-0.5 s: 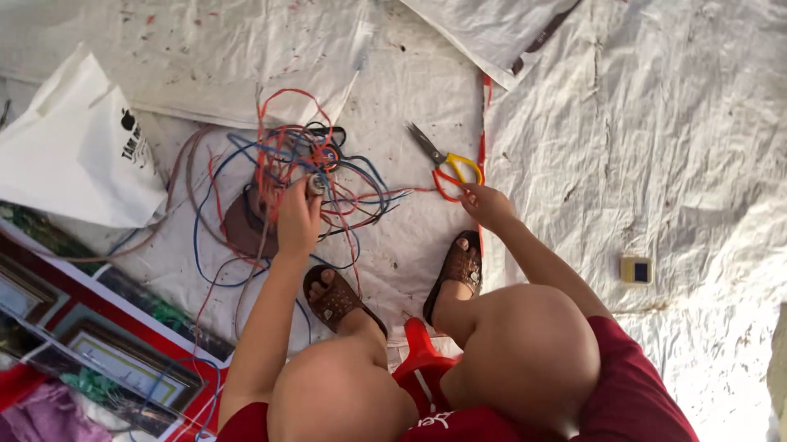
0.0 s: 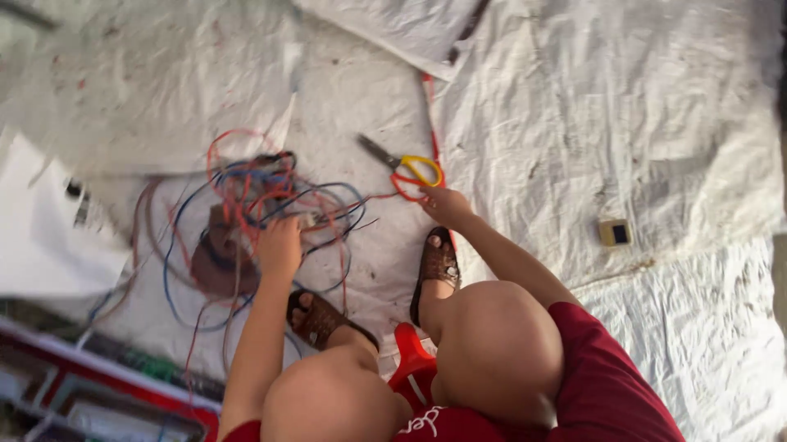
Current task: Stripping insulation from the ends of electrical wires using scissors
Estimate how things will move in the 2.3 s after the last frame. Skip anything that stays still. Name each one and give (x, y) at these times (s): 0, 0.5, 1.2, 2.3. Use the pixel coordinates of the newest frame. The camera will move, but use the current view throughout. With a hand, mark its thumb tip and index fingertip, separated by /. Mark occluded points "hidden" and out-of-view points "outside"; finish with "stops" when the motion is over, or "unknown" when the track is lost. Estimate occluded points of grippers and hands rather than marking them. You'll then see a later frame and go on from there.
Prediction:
tangled bundle of red and blue wires: (261, 215) (264, 225) (251, 245) (250, 259)
left hand: (300, 232)/(296, 221) (289, 239)/(288, 236) (253, 202)/(253, 208) (238, 237)/(240, 227)
right hand: (423, 205)/(421, 188) (424, 212)/(422, 200) (432, 205)/(430, 196) (275, 208)/(272, 203)

